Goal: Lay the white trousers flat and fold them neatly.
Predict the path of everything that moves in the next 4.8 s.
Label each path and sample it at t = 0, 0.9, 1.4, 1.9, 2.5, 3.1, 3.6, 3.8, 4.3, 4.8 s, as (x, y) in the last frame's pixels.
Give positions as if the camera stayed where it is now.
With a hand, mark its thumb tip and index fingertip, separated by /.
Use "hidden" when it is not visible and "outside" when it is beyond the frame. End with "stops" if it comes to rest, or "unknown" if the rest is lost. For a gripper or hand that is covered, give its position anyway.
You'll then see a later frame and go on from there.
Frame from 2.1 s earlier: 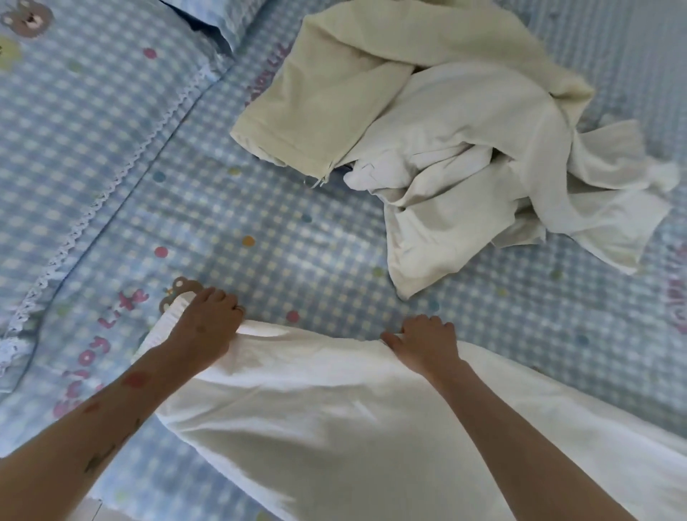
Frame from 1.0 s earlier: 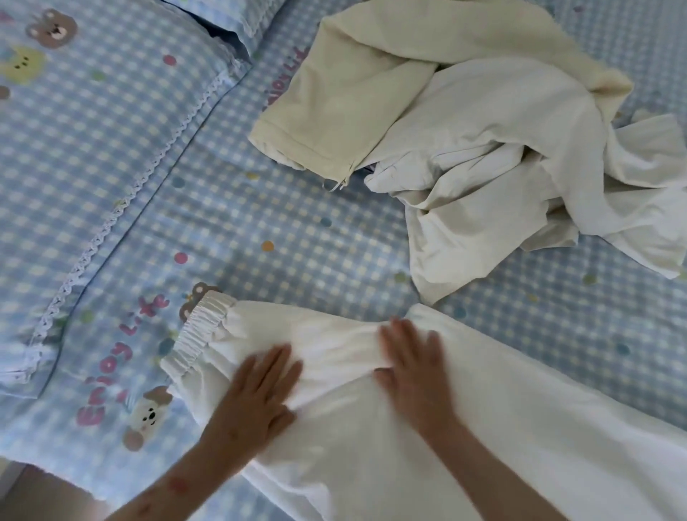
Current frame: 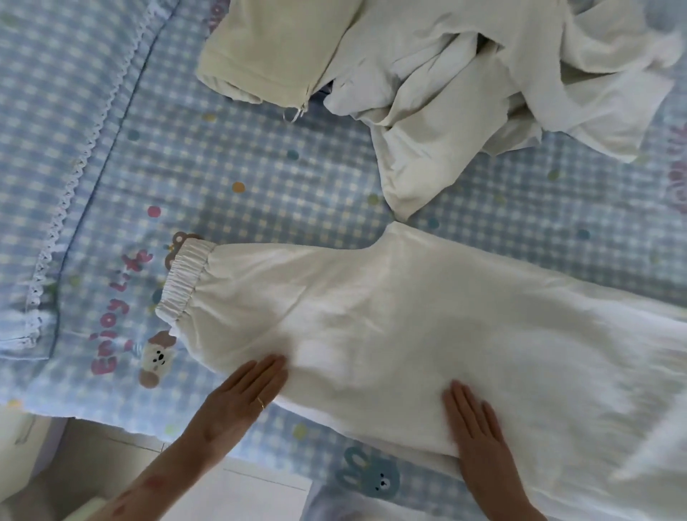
white trousers: (462, 349) (474, 357) (605, 401) (675, 431) outside (532, 366) (529, 353) (461, 336) (412, 326) (518, 368)
left hand: (254, 378)/(278, 368) (477, 443)/(517, 445) (683, 360)/outside outside outside (562, 392)/(535, 355) (350, 366)/(333, 345) (211, 326)/(162, 313) (220, 332)/(215, 319) (326, 411)/(343, 365)
right hand: (467, 442)/(450, 387) outside outside outside outside outside (494, 339)/(480, 319) (355, 331)/(352, 308) (243, 308)/(263, 294) (442, 344)/(441, 348)

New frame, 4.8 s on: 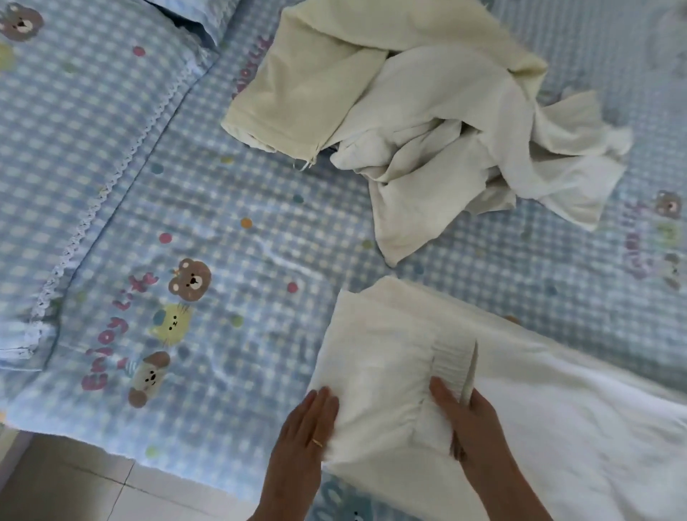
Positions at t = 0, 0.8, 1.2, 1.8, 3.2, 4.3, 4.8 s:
white trousers: (494, 414) (577, 461) (570, 454) (619, 472) (606, 458) (528, 446) (470, 422)
left hand: (314, 443)/(335, 398) (441, 458)/(437, 427) (460, 398)/(441, 373) (526, 402)/(530, 388) (662, 424)/(665, 394) (430, 288)/(445, 296) (413, 378)/(414, 345)
right hand: (427, 385)/(426, 389) (529, 426)/(536, 420) (501, 445)/(506, 413) (577, 490)/(572, 466) outside (437, 479)/(429, 447) (494, 407)/(485, 392)

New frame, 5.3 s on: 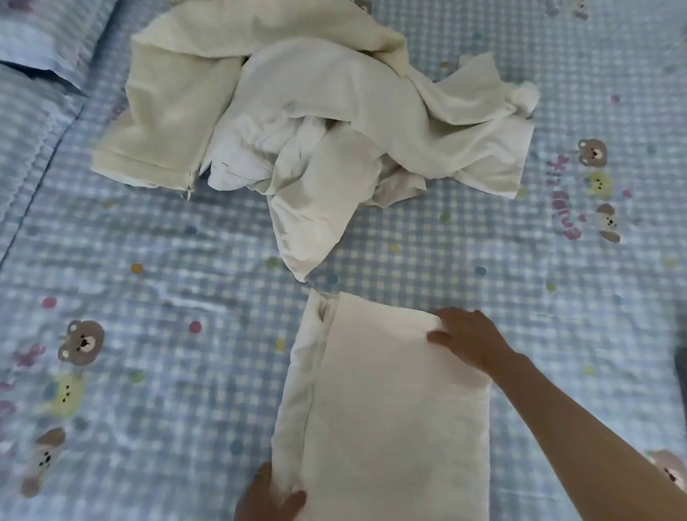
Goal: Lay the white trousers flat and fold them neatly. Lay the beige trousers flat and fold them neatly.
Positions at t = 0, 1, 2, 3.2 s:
white trousers: (386, 419) outside outside outside
left hand: (312, 482)/(274, 447) (543, 392)/(506, 365) outside (459, 311)/(438, 282)
right hand: (428, 330)/(433, 309) outside outside outside

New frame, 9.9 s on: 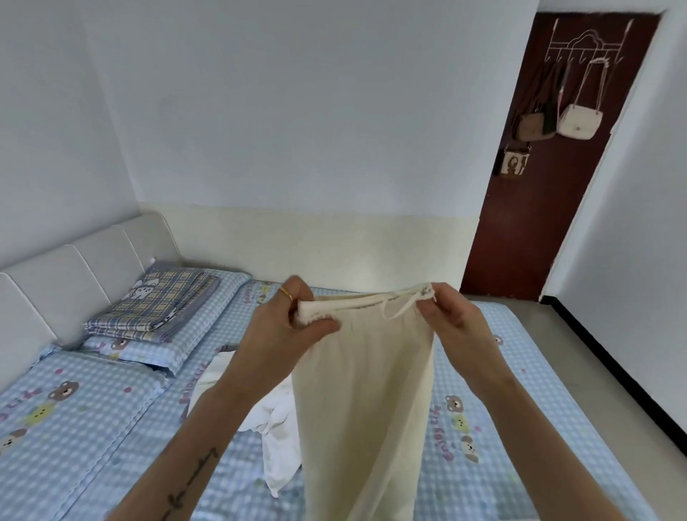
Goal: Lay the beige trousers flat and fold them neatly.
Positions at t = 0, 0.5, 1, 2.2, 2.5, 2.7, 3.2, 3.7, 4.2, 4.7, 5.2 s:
beige trousers: (365, 419) (386, 455) (487, 461) outside outside outside outside outside outside outside outside
left hand: (339, 321)/(310, 311) (403, 330)/(405, 323) (464, 325)/(462, 325) outside outside outside (210, 510)/(209, 512) outside outside outside outside
right hand: (418, 296)/(408, 298) (416, 381)/(418, 377) (506, 359)/(503, 377) (169, 511)/(166, 516) outside outside/(250, 509) (364, 488)/(362, 483) (370, 515)/(375, 496) outside outside outside

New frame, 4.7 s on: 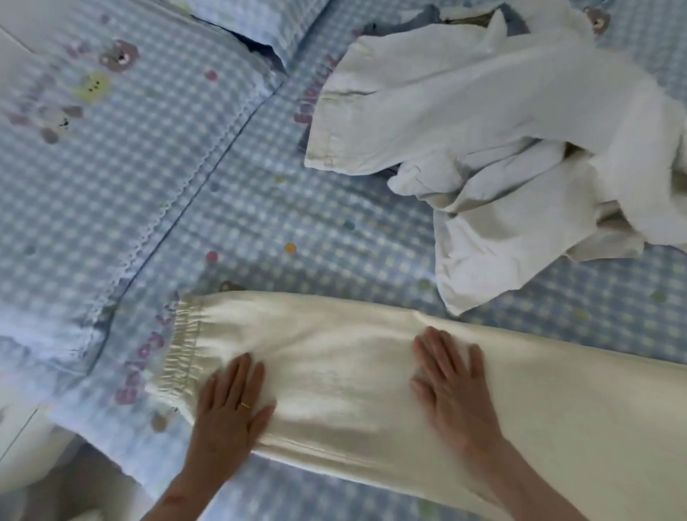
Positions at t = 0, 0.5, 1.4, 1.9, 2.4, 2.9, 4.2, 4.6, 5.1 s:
beige trousers: (451, 408) (385, 387) (500, 420) (517, 435) (511, 434) (514, 417) (426, 410) (447, 424) outside
left hand: (271, 403)/(259, 371) (187, 378)/(178, 372) (346, 437)/(378, 414) (367, 475)/(388, 416) (408, 364)/(391, 330) (667, 395)/(678, 356) (362, 358)/(356, 315) (372, 384)/(362, 375) outside
right hand: (420, 381)/(423, 347) (176, 442)/(198, 360) (513, 435)/(520, 420) (512, 462)/(518, 449) (492, 429)/(512, 394) outside (511, 412)/(525, 399) (533, 419)/(539, 432) outside

